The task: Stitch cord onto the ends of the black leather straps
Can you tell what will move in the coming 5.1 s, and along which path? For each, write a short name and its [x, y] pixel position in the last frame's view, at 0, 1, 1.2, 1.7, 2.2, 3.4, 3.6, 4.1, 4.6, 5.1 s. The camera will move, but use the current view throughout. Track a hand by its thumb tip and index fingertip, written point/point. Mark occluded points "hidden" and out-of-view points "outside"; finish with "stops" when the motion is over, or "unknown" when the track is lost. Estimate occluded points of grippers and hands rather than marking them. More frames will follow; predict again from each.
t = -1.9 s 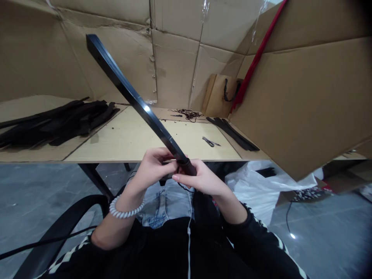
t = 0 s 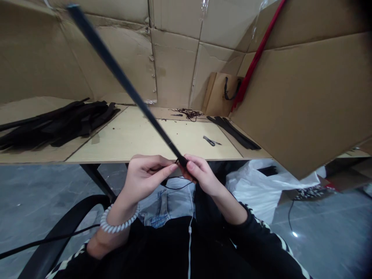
long black strap with cord-wrapped middle: [173, 149] [165, 181] [159, 166] [165, 174] [158, 180] [158, 179] [168, 184] [167, 178] [161, 172] [161, 171]
thin dark brown cord: [173, 187] [177, 181] [173, 179] [173, 179] [167, 187] [162, 182] [161, 179] [164, 176] stops
left hand: [177, 168]/[176, 170] [162, 170]/[167, 175] [174, 158]/[170, 167] [160, 154]/[156, 164] [155, 150]/[150, 164] [153, 147]/[149, 159] [147, 150]/[151, 167] [150, 147]/[151, 160] [150, 149]/[154, 159] [137, 140]/[146, 155]
right hand: [185, 163]/[183, 174] [188, 177]/[179, 215] [172, 194]/[185, 189] [179, 190]/[185, 188] [184, 200]/[178, 203] [171, 200]/[173, 196] [180, 177]/[172, 211] [180, 177]/[177, 201] [177, 184]/[175, 188] [180, 185]/[180, 185]

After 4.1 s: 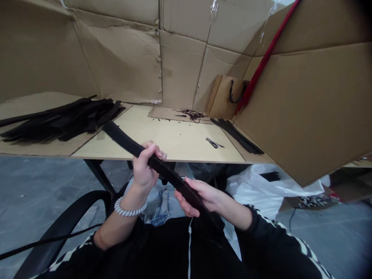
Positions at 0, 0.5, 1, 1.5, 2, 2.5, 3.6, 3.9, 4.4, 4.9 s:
long black strap with cord-wrapped middle: [171, 177] [165, 171] [166, 170] [167, 183] [173, 179] [171, 192] [170, 178] [179, 193] [173, 183] [173, 196]
thin dark brown cord: [169, 174] [169, 175] [168, 173] [165, 181] [167, 174] [165, 188] [163, 181] [165, 182] [164, 178] [160, 184]
left hand: [156, 146]/[157, 158] [156, 147]/[160, 158] [144, 137]/[151, 153] [148, 137]/[152, 154] [144, 140]/[143, 152] [142, 140]/[146, 158] [140, 139]/[149, 155] [135, 144]/[145, 160] [128, 140]/[141, 156] [130, 141]/[144, 157]
right hand: [184, 176]/[179, 200] [181, 183]/[178, 188] [183, 185]/[183, 185] [182, 192]/[184, 201] [191, 181]/[183, 202] [186, 192]/[182, 221] [183, 197]/[196, 196] [188, 195]/[189, 215] [196, 186]/[191, 219] [192, 201]/[186, 224]

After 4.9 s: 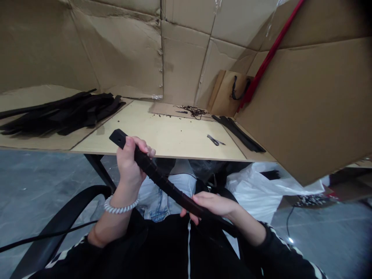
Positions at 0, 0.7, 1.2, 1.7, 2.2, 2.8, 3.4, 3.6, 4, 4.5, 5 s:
long black strap with cord-wrapped middle: [173, 192] [167, 167] [170, 178] [176, 168] [177, 167] [176, 162] [180, 163] [174, 165] [185, 154] [176, 159] [170, 163]
thin dark brown cord: [160, 180] [158, 169] [163, 172] [167, 159] [168, 158] [173, 175] [180, 176] [177, 181] [186, 170] [189, 176] [181, 174]
left hand: [130, 135]/[144, 152] [132, 135]/[144, 148] [135, 136]/[145, 150] [142, 139]/[156, 138] [153, 146]/[158, 138] [187, 183]/[188, 175] [179, 181]/[180, 190] [180, 172]/[181, 175] [182, 170]/[184, 176] [197, 182]/[194, 179] [193, 178]/[191, 176]
right hand: [193, 197]/[186, 220] [198, 185]/[189, 183] [197, 197]/[195, 208] [194, 195]/[193, 183] [199, 197]/[196, 184] [198, 195]/[195, 179] [196, 194]/[198, 186] [189, 196]/[191, 188] [205, 169]/[198, 188] [198, 169]/[206, 185] [185, 188]/[188, 185]

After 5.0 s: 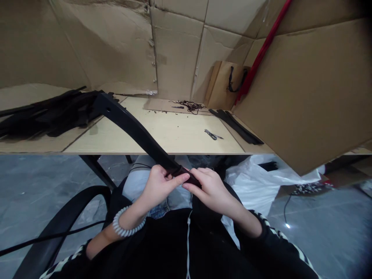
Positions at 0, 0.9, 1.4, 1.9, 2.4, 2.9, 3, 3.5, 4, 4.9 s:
long black strap with cord-wrapped middle: [166, 160] [167, 157] [169, 155] [170, 156] [168, 160] [171, 154] [171, 152] [170, 155] [173, 163] [158, 175]
thin dark brown cord: [177, 171] [174, 170] [171, 168] [179, 171] [178, 171] [178, 168] [178, 168] [177, 169] [179, 170] [170, 186]
left hand: [190, 175]/[188, 173] [185, 172]/[187, 168] [182, 169]/[183, 165] [193, 177]/[182, 181] [193, 175]/[191, 173] [189, 171]/[185, 170] [189, 172]/[186, 167] [188, 169]/[183, 167] [181, 174]/[181, 169] [170, 172]/[174, 181]
right hand: [181, 185]/[185, 181] [181, 183]/[192, 186] [183, 181]/[194, 184] [185, 181]/[193, 184] [181, 184]/[183, 176] [182, 181]/[192, 184] [181, 181]/[191, 184] [181, 182]/[191, 184] [202, 182]/[192, 190] [183, 195]/[181, 194]

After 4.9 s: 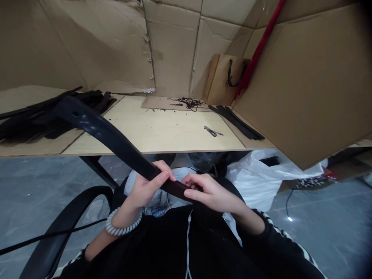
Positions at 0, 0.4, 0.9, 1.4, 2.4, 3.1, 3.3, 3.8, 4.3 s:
long black strap with cord-wrapped middle: [156, 175] [142, 173] [151, 169] [150, 170] [151, 182] [149, 175] [162, 184] [158, 195] [155, 177]
thin dark brown cord: [169, 186] [164, 174] [163, 177] [165, 179] [147, 180] [151, 175] [150, 177] [146, 187] [150, 175]
left hand: [167, 171]/[172, 180] [162, 164]/[164, 169] [166, 163]/[162, 170] [169, 163]/[160, 173] [142, 158]/[147, 174] [142, 157]/[146, 164] [134, 163]/[139, 172] [125, 164]/[145, 177] [137, 155]/[140, 165]
right hand: [182, 194]/[181, 193] [181, 185]/[185, 175] [173, 195]/[182, 188] [171, 193]/[176, 190] [163, 202]/[164, 201] [165, 187]/[167, 186] [171, 186]/[163, 210] [165, 183]/[168, 199] [176, 187]/[170, 189]

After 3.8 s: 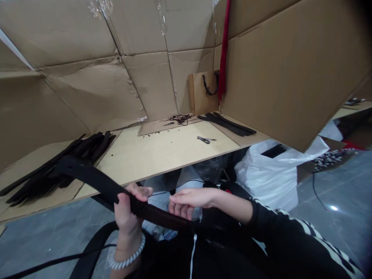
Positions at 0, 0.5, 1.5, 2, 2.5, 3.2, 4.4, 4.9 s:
long black strap with cord-wrapped middle: [157, 215] [152, 199] [154, 206] [154, 206] [152, 198] [144, 195] [144, 197] [140, 208]
thin dark brown cord: [145, 211] [147, 198] [148, 204] [147, 205] [144, 196] [138, 195] [152, 199] [149, 209]
left hand: [122, 195]/[144, 201] [132, 184]/[139, 192] [133, 191]/[140, 197] [134, 188]/[141, 197] [132, 181]/[136, 188] [119, 197]/[132, 185] [151, 208]/[150, 190] [150, 223]/[150, 198]
right hand: [165, 203]/[172, 217] [171, 204]/[170, 207] [170, 198]/[172, 227] [170, 215]/[175, 227] [169, 208]/[171, 219] [168, 207]/[181, 191] [175, 208]/[180, 203] [176, 213]/[181, 204]

